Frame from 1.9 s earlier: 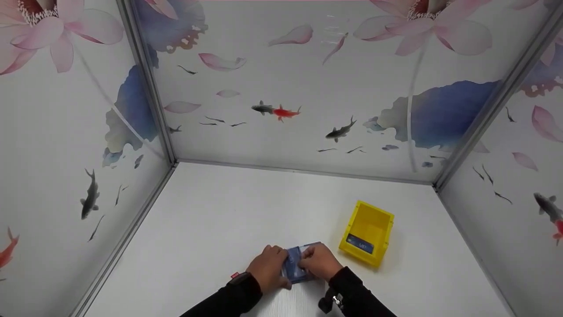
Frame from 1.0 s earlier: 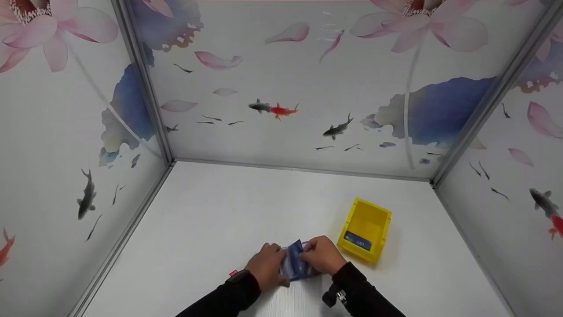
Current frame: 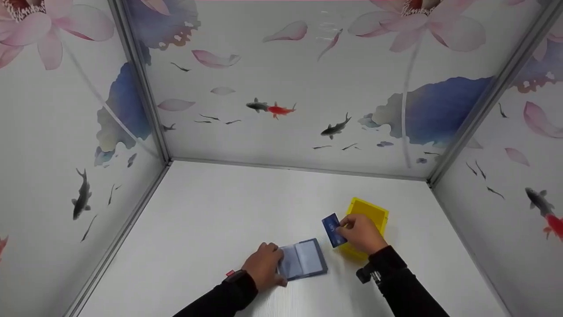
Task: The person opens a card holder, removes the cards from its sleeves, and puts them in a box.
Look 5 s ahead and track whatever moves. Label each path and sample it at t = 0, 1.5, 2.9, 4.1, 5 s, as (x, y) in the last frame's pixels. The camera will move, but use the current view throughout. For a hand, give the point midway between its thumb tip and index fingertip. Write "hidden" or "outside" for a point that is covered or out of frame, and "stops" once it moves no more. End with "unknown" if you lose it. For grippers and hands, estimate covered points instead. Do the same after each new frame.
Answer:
dark blue card: (334, 230) (357, 235) (351, 238) hidden (355, 240)
right hand: (341, 231) (366, 234) (360, 233) (325, 231) (300, 258)

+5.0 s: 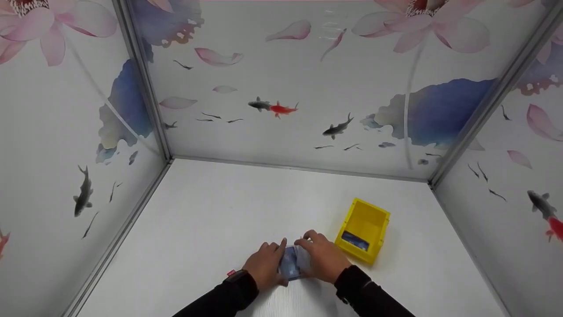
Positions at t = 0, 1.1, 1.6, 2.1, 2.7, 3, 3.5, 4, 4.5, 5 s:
dark blue card: (289, 263) (289, 263) (292, 262) (292, 263) (294, 260) (295, 260) (298, 258) (306, 253) (324, 237) (362, 218)
left hand: (292, 262) (292, 267) (292, 266) (293, 263) (292, 264) (292, 266) (290, 269) (289, 273) stops
right hand: (301, 258) (308, 264) (301, 262) (300, 262) (305, 261) (304, 261) (307, 258) (312, 254) (333, 237) (370, 221)

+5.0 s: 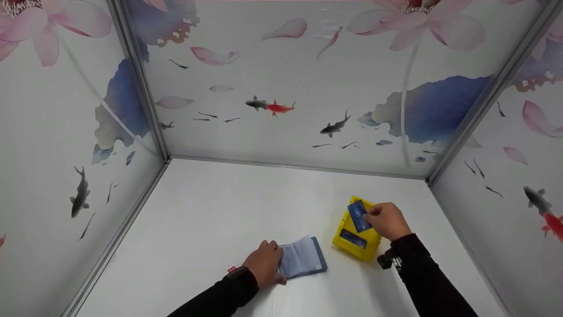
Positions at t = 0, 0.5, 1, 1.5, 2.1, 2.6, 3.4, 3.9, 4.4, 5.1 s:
dark blue card: (360, 216) (364, 229) (355, 234) (350, 235) stops
left hand: (287, 272) (287, 272) (288, 272) (288, 271) (287, 272) (289, 268) (292, 266) (292, 260) stops
right hand: (367, 218) (372, 229) (364, 233) (360, 231) (358, 235) (354, 229) (296, 265) (298, 264) (309, 255) (298, 256)

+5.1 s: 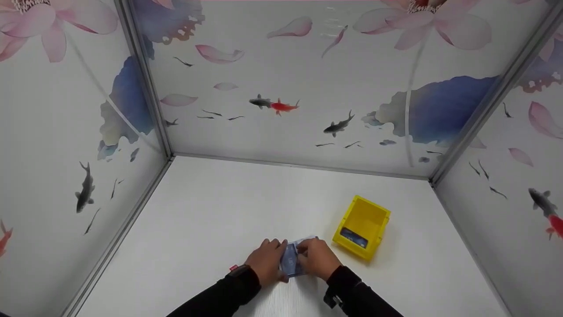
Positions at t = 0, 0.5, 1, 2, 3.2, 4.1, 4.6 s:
dark blue card: (291, 260) (292, 259) (293, 257) (324, 234) (362, 230) (354, 236) (352, 235)
right hand: (300, 254) (300, 252) (303, 258) (335, 233) (373, 229) (365, 230) (360, 231)

